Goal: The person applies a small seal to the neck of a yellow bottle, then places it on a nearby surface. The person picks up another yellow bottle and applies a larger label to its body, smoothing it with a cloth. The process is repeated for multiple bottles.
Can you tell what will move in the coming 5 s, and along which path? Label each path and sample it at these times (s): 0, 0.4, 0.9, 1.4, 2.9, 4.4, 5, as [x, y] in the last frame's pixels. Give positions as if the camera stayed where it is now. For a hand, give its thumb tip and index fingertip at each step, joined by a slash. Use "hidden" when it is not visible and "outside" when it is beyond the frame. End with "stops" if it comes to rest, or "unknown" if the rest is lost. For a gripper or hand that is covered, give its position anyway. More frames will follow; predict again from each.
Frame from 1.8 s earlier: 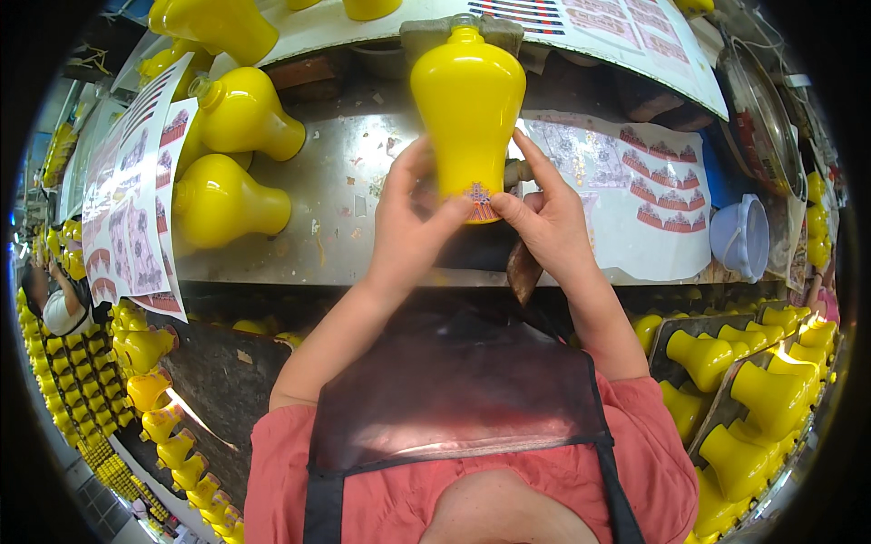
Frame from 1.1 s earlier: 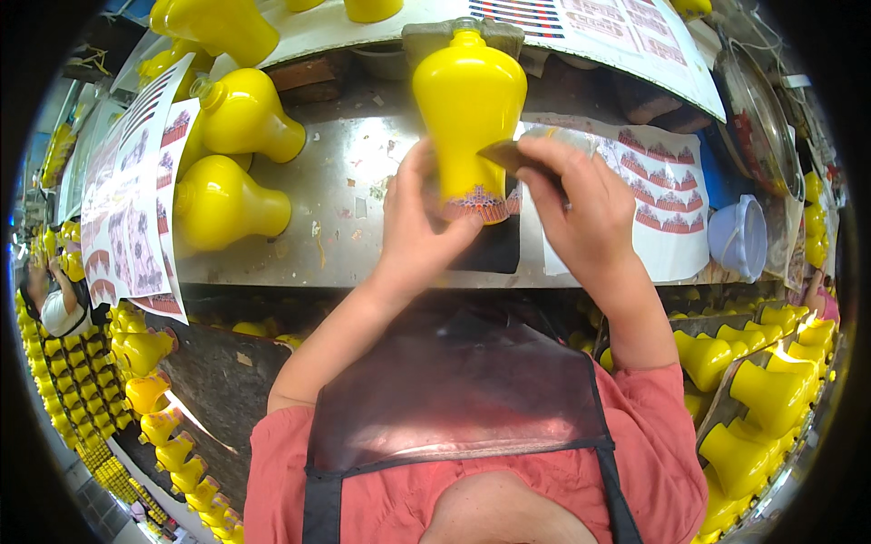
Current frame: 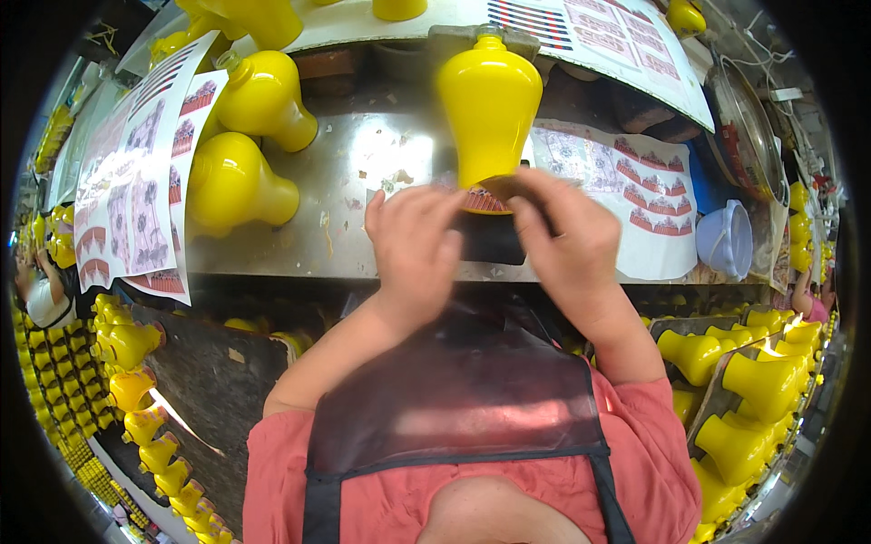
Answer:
flat brown scraper: [512, 190] [534, 204] [508, 175] [530, 199] [505, 258] [540, 245] [550, 251]
left hand: [452, 235]/[458, 193] [475, 251]/[459, 191] [465, 235]/[448, 183] [469, 247]/[456, 190] [484, 243]/[451, 181] [487, 201]/[466, 128] [478, 196]/[446, 130]
right hand: [521, 205]/[521, 173] [543, 200]/[554, 173] [526, 193]/[518, 162] [538, 192]/[547, 168] [483, 205]/[538, 130] [508, 194]/[530, 142] [525, 185]/[519, 196]

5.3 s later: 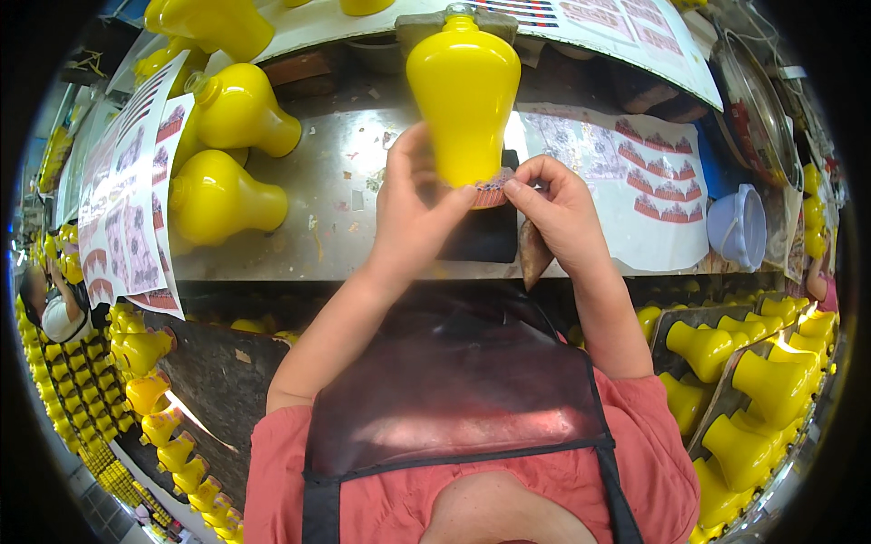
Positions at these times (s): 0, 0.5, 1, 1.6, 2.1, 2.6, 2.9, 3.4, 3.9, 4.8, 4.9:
flat brown scraper: [533, 252] [537, 257] [533, 240] [521, 256] [521, 253] [510, 252] [505, 252] [515, 249] [512, 252] [524, 247] [523, 248]
left hand: [469, 189]/[424, 123] [469, 191]/[426, 121] [470, 195]/[425, 118] [481, 204]/[443, 123] [450, 187]/[420, 120] [451, 183]/[419, 116] [448, 177]/[420, 115] [453, 180]/[429, 114] [453, 179]/[431, 110] [459, 190]/[428, 129] [464, 191]/[430, 129]
right hand: [505, 184]/[506, 186] [501, 194]/[504, 196] [523, 176]/[529, 170] [487, 182]/[498, 153] [491, 184]/[500, 138] [480, 181]/[499, 144] [483, 180]/[499, 139] [489, 175]/[499, 144] stops

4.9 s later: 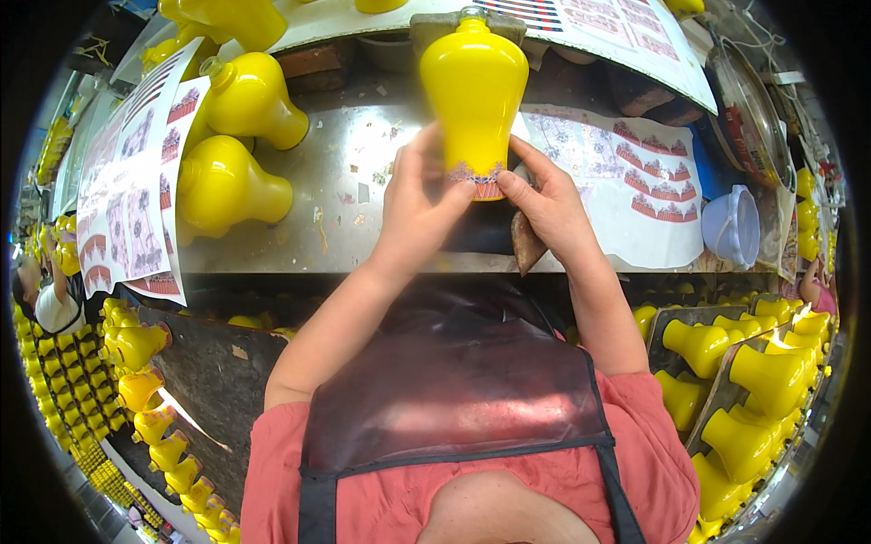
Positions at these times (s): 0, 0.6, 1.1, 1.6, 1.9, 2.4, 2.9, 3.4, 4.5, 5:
flat brown scraper: [527, 242] [527, 242] [527, 242] [526, 242] [531, 229] [539, 207] [485, 134] [489, 146] [513, 143] [499, 187]
left hand: [471, 185]/[438, 125] [485, 185]/[438, 121] [471, 184]/[435, 123] [486, 186]/[439, 124] [475, 191]/[437, 120] [491, 197]/[440, 123] [490, 199]/[444, 129] [487, 201]/[445, 128] [474, 197]/[431, 127] [481, 205]/[473, 131]

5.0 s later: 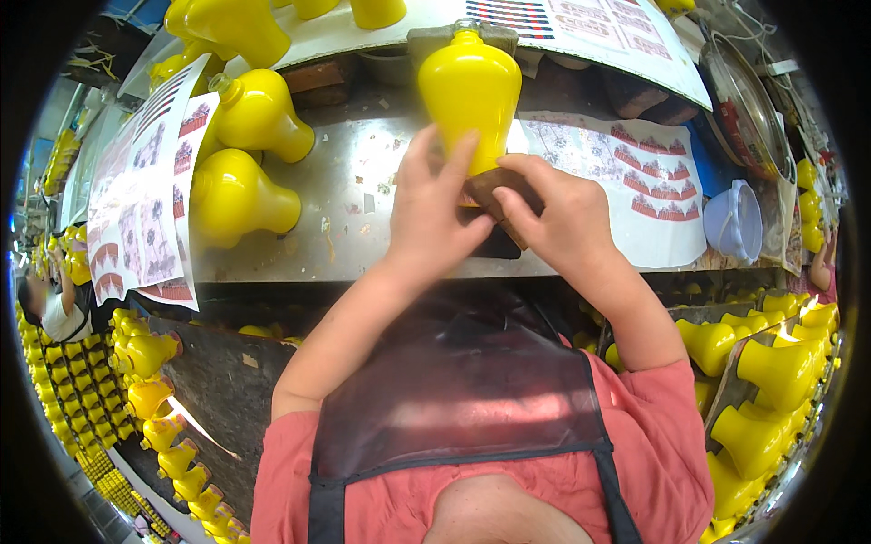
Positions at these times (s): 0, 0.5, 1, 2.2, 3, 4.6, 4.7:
flat brown scraper: [498, 193] [501, 219] [516, 221] [516, 248] [500, 159] [516, 168] [509, 180]
left hand: [483, 212]/[472, 140] [479, 193]/[448, 116] [468, 194]/[446, 120] [485, 194]/[431, 125] [486, 202]/[462, 132] [476, 206]/[435, 127] [477, 205]/[433, 128]
right hand: [506, 190]/[507, 161] [512, 207]/[519, 186] [524, 201]/[530, 183] [493, 187]/[495, 148] [519, 171]/[514, 144] [531, 174]/[535, 145] [522, 182]/[525, 152]

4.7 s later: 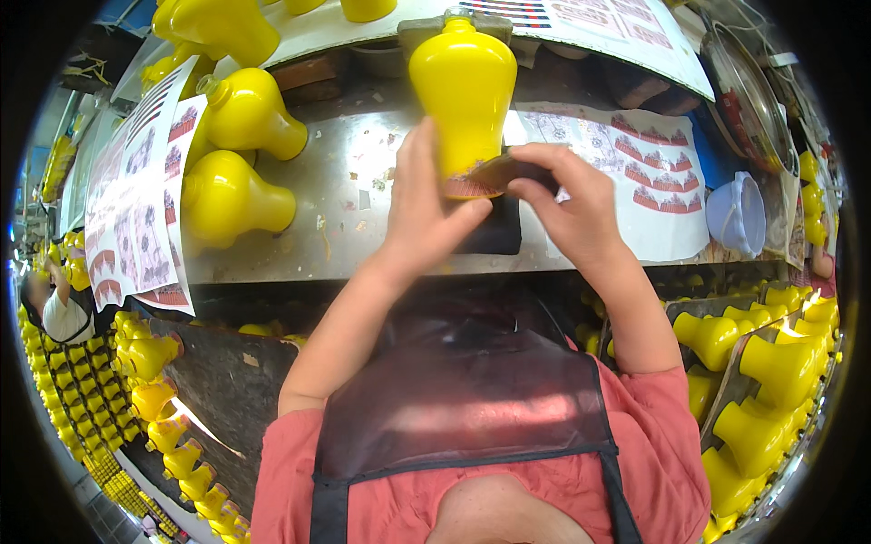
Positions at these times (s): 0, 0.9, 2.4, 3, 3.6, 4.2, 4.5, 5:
yellow bottle with red patterned band: [463, 105] [463, 104] [450, 90] [450, 90] [457, 100] stops
flat brown scraper: [506, 174] [512, 186] [501, 140] [500, 122] [515, 168] [488, 189] [520, 159] [506, 145]
left hand: [474, 199]/[427, 121] [474, 185]/[439, 105] [425, 174]/[410, 100] [428, 177]/[409, 101] [471, 202]/[414, 109] [471, 196]/[435, 122] [475, 201]/[421, 119] [451, 153]/[418, 103]
right hand: [520, 175]/[523, 145] [514, 181]/[521, 152] [506, 146]/[507, 103] [505, 127]/[499, 87] [518, 205]/[520, 185] [509, 221]/[498, 207] [523, 170]/[524, 143] [514, 159]/[519, 133]

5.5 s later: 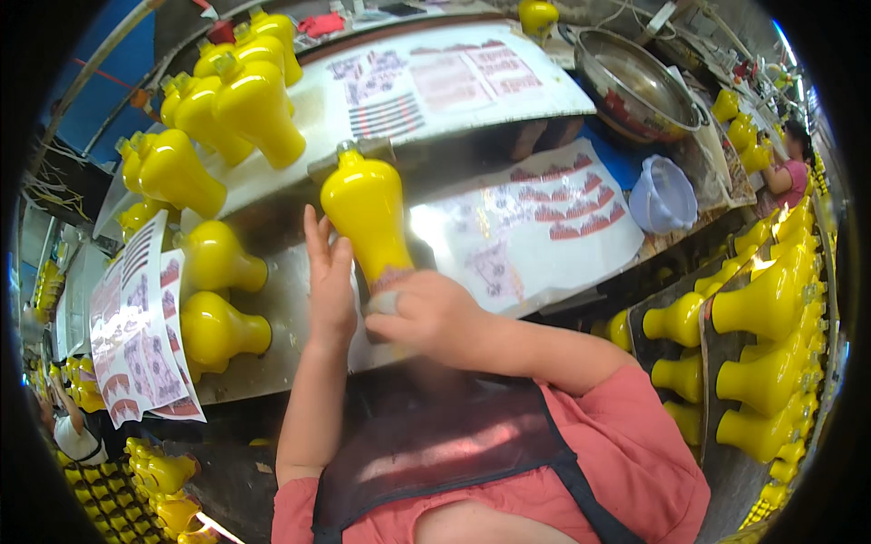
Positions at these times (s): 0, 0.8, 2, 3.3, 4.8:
flat brown scraper: [385, 302] [521, 138] [498, 133] [420, 241] [446, 277]
large translucent label decal with lettering: [513, 84] [502, 83] [398, 146] [353, 212] [362, 213]
left hand: [345, 240]/[314, 210] [372, 251]/[337, 214] [380, 240]/[327, 201] [388, 233]/[333, 192] [371, 254]/[326, 214]
right hand: [394, 318]/[383, 311] [514, 98]/[509, 92] [427, 108]/[429, 123] [370, 198]/[390, 164] [409, 243]/[416, 178]

